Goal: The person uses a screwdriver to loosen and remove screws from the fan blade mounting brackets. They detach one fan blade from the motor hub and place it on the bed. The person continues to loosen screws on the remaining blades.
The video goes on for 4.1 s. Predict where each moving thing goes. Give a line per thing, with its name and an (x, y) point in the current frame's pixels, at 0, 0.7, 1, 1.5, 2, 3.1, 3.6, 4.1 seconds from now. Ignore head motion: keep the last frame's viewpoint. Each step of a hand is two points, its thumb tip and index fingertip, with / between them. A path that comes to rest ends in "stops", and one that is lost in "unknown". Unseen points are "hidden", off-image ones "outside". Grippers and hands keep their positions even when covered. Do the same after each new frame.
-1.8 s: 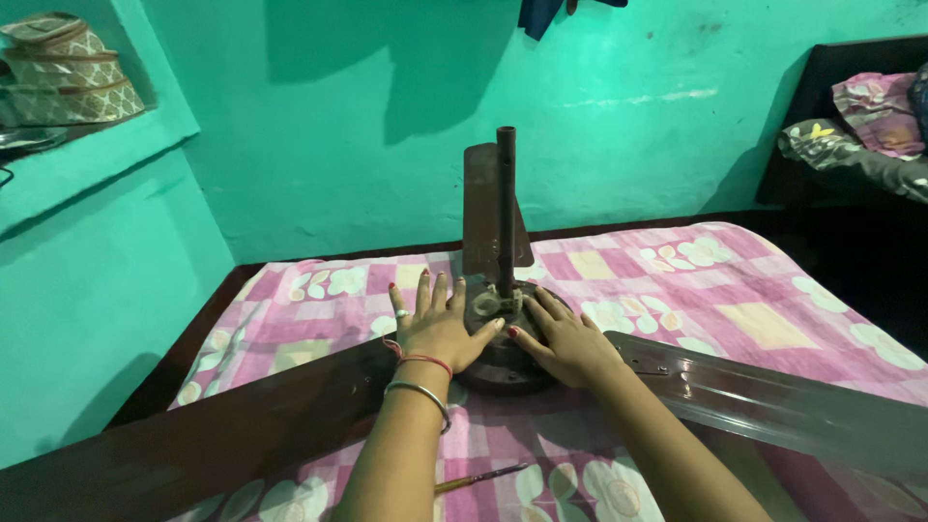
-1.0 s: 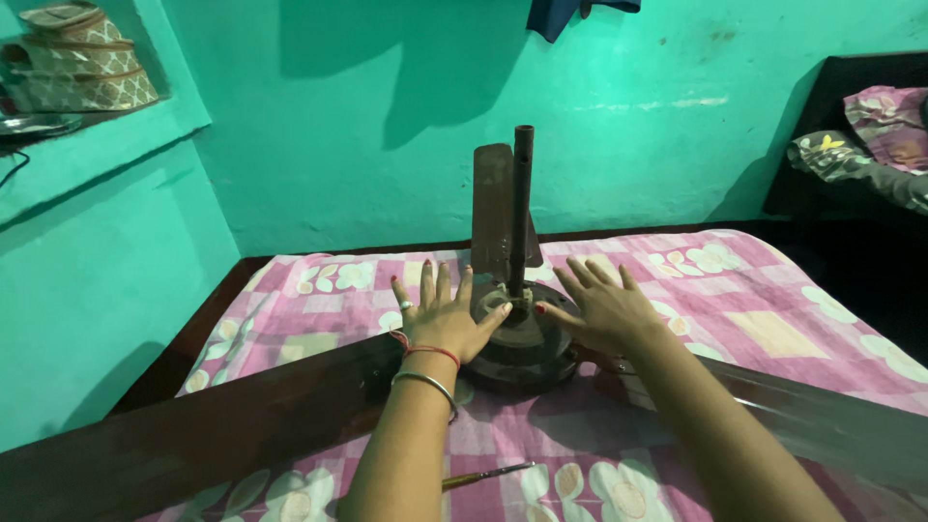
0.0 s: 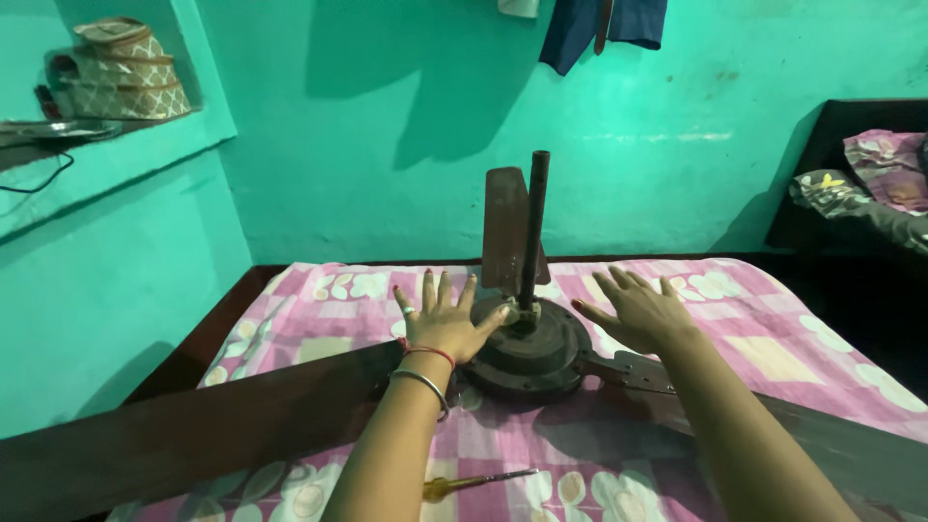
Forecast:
left hand: (506, 314)/(469, 273) (458, 324)/(422, 284) (408, 329)/(368, 295) (516, 339)/(481, 298) (492, 369)/(462, 334) (454, 391)/(449, 380) (452, 380)/(454, 360) (469, 395)/(456, 370)
right hand: (579, 310)/(599, 270) (541, 331)/(563, 280) (522, 327)/(559, 277) (629, 363)/(669, 320) (561, 399)/(588, 327) (604, 389)/(604, 351) (601, 410)/(603, 369) (616, 395)/(595, 333)

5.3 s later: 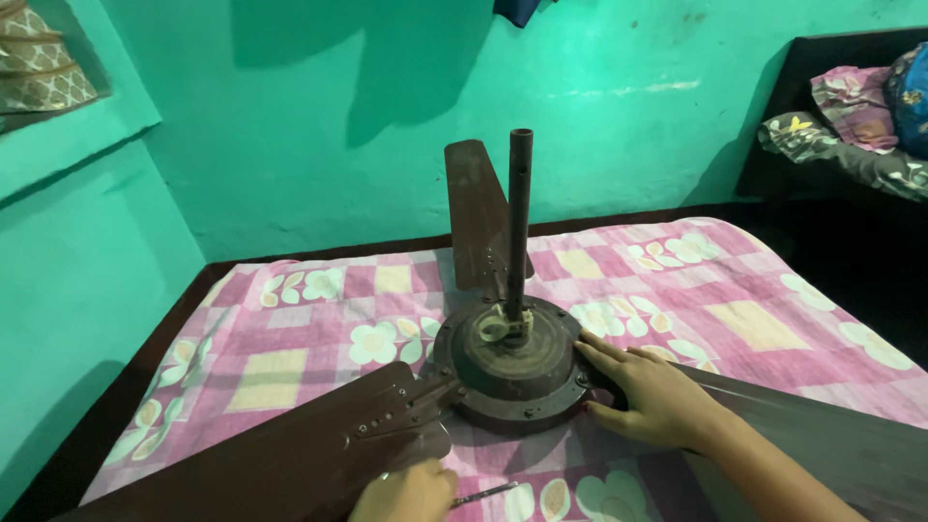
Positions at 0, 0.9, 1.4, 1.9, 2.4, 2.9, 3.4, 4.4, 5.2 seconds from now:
yellow-handled screwdriver: (464, 500) (469, 378) (499, 320) (529, 314) (537, 314) (531, 308) (546, 310) (543, 314) (561, 305)
left hand: (444, 497)/(442, 492) (457, 403)/(462, 374) (496, 296)/(469, 237) (548, 300)/(523, 244) (559, 295)/(533, 246) (547, 286)/(519, 241) (564, 290)/(540, 238) (561, 305)/(551, 228) (580, 295)/(575, 231)
right hand: (593, 411)/(576, 334) (594, 409)/(580, 337) (553, 420)/(561, 327) (525, 431)/(556, 342) (527, 430)/(552, 344) (528, 430)/(552, 344) (527, 428)/(551, 346) (565, 413)/(556, 353) (530, 427)/(543, 363)

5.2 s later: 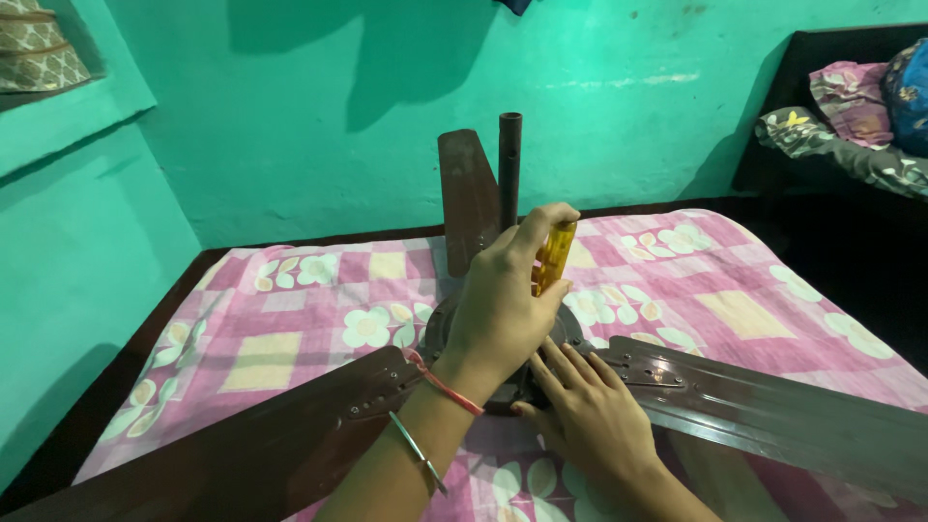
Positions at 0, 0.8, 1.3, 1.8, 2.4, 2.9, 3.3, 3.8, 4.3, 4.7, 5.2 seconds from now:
yellow-handled screwdriver: (548, 278) (540, 279) (546, 273) (540, 277) (548, 288) (530, 283) (527, 283) (533, 292) (533, 292) (537, 285) (530, 291)
left hand: (570, 278)/(566, 214) (554, 268)/(560, 204) (559, 272)/(567, 210) (558, 268)/(562, 203) (572, 288)/(571, 220) (555, 277)/(549, 209) (549, 279)/(530, 218) (554, 280)/(551, 204) (559, 286)/(556, 212) (560, 286)/(545, 219) (554, 275)/(546, 203)
right hand: (520, 410)/(534, 348) (522, 411)/(534, 348) (505, 394)/(529, 285) (521, 341)/(515, 301) (509, 341)/(512, 293) (512, 347)/(508, 315) (511, 344)/(514, 312) (511, 340)/(511, 299) (508, 342)/(510, 303) (508, 342)/(508, 303) (511, 338)/(516, 295)

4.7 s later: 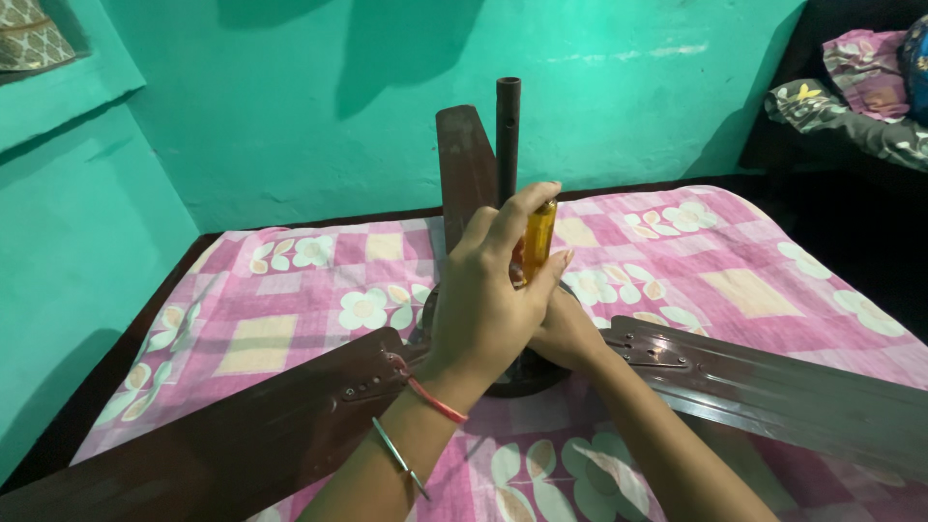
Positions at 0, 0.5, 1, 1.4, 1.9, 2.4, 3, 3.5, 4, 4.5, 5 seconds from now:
yellow-handled screwdriver: (535, 261) (528, 266) (528, 267) (514, 272) (512, 267) (520, 273) (530, 271) (515, 269) (535, 269) (419, 272) (401, 313)
left hand: (559, 262)/(544, 193) (552, 250)/(544, 173) (561, 263)/(544, 188) (543, 255)/(518, 182) (543, 262)/(516, 186) (548, 262)/(529, 180) (550, 268)/(544, 187) (545, 260)/(523, 180) (548, 277)/(542, 181) (424, 244)/(349, 203) (388, 288)/(327, 270)
right hand: (506, 321)/(506, 282) (510, 317)/(515, 274) (506, 320)/(507, 286) (502, 320)/(498, 286) (507, 323)/(507, 289) (505, 320)/(499, 283) (505, 320)/(500, 281) (507, 322)/(502, 291) (507, 319)/(506, 279) (546, 386)/(534, 345) (533, 372)/(530, 362)

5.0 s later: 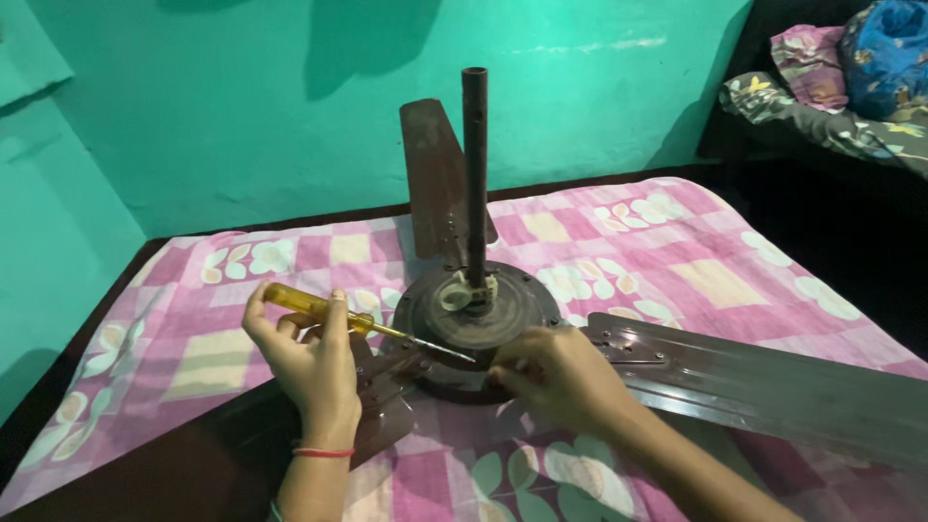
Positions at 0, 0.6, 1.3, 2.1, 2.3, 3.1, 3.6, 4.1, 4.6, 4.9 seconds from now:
yellow-handled screwdriver: (360, 322) (531, 438) (479, 486) (479, 486) (479, 486) (479, 486) (479, 486) (479, 486) (479, 486) (515, 459)
small dark screw: (493, 377) (559, 311) (523, 363) (523, 318) (515, 318) (291, 316) (304, 333) (308, 325) stops
small metal washer: hidden hidden hidden (467, 332) (440, 313) hidden hidden hidden (281, 343) (281, 343)
left hand: (343, 297)/(274, 281) (536, 477)/(551, 416) (516, 374)/(518, 351) (457, 338)/(466, 322) (431, 327)/(436, 309) (256, 349)/(265, 346) (274, 347)/(270, 338) (277, 315)/(277, 304) (448, 362)/(446, 362) (495, 483)/(490, 461)
right hand: (500, 377)/(497, 367) (580, 301)/(564, 299) (527, 362)/(513, 357) (540, 328)/(529, 314) (534, 329)/(523, 310) (298, 320)/(292, 311) (326, 335)/(305, 332) (354, 299)/(337, 270) (493, 358)/(482, 339) (524, 362)/(535, 298)

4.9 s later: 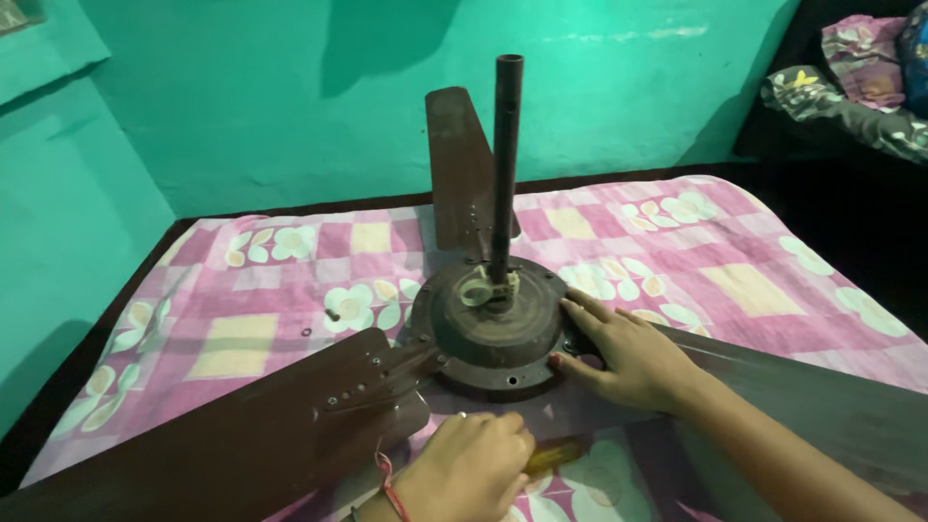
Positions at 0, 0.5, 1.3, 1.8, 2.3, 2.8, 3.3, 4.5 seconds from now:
yellow-handled screwdriver: (542, 460) (559, 263) (588, 218) (584, 216) (595, 222) (623, 221) (611, 220) (611, 227)
left hand: (524, 485)/(519, 462) (576, 288)/(561, 217) (621, 227)/(606, 140) (618, 225)/(602, 138) (630, 230)/(622, 144) (645, 227)/(657, 145) (643, 228)/(650, 148) (646, 219)/(657, 139)
right hand: (557, 362)/(569, 296) (573, 374)/(569, 295) (572, 372)/(578, 276) (571, 374)/(578, 281) (575, 375)/(575, 286) (591, 387)/(579, 311) (589, 392)/(581, 291) (597, 398)/(581, 301)

